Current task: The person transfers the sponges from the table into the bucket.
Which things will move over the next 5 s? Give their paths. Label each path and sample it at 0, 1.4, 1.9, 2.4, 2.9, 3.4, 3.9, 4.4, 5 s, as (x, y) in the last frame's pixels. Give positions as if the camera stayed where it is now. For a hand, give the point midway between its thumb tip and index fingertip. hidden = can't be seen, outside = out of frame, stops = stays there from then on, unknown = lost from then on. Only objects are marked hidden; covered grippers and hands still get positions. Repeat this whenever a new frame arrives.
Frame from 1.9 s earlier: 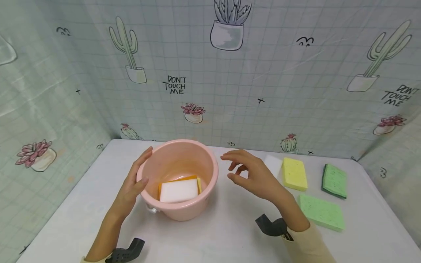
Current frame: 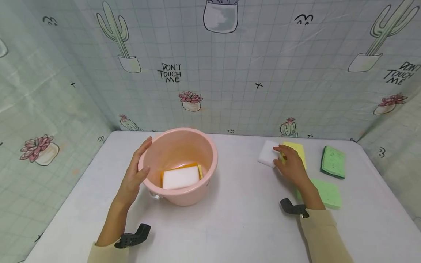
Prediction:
white sponge: (268, 153) (268, 153) (266, 153) (266, 154) (263, 151) (258, 155) (251, 159) (249, 158) (248, 153)
right hand: (275, 155) (271, 160) (268, 159) (262, 159) (266, 154) (267, 155) (261, 159) (257, 162) (256, 159)

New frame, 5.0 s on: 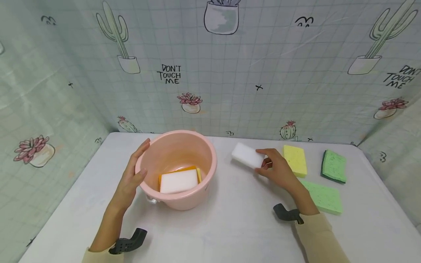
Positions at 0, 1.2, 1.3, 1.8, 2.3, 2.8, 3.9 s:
white sponge: (248, 156) (218, 141) (212, 142) (183, 154) (171, 169) (169, 169) (176, 180)
right hand: (256, 162) (229, 148) (224, 149) (195, 158) (182, 168) (177, 166) (232, 150)

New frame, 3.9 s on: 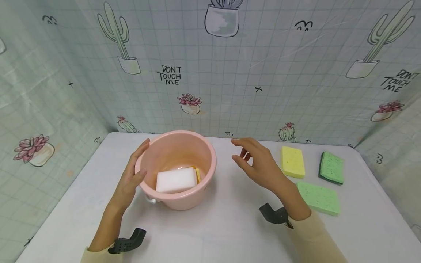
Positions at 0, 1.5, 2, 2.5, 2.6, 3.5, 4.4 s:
right hand: (231, 151) (306, 187) (323, 193) (327, 197) (328, 199) (327, 203) (326, 197)

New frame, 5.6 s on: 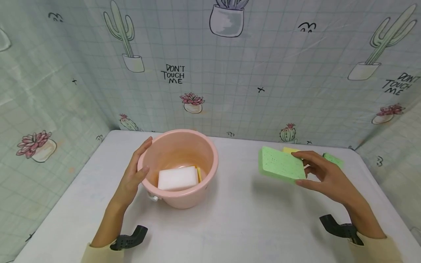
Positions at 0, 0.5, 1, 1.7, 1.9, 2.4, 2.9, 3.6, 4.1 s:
large light green sponge: (282, 164) (262, 154) (235, 147) (189, 149) (181, 149) (174, 153) (173, 144) (184, 160) (184, 160)
right hand: (295, 170) (275, 158) (249, 150) (201, 148) (193, 149) (184, 151) (184, 140) (192, 141) (221, 142)

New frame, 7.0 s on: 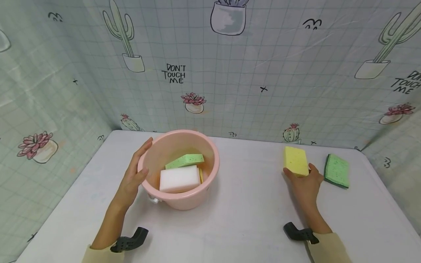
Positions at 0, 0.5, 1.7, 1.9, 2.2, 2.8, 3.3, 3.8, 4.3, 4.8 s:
yellow sponge: (296, 161) (294, 161) (281, 157) (279, 155) (272, 150) (251, 141) (221, 143) (193, 155) (179, 164) (175, 172)
right hand: (298, 168) (299, 170) (291, 163) (288, 160) (281, 155) (262, 148) (234, 151) (206, 157) (191, 161) (184, 167)

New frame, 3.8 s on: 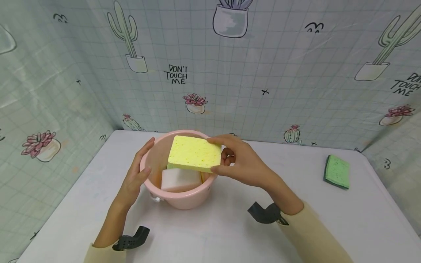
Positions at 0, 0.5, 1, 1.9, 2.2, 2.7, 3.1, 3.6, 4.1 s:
yellow sponge: (195, 154) (181, 164) (176, 172) (182, 178) stops
right hand: (208, 157) (193, 161) (186, 166) (195, 154) (219, 148) (260, 152) (294, 153) (324, 156) (348, 170)

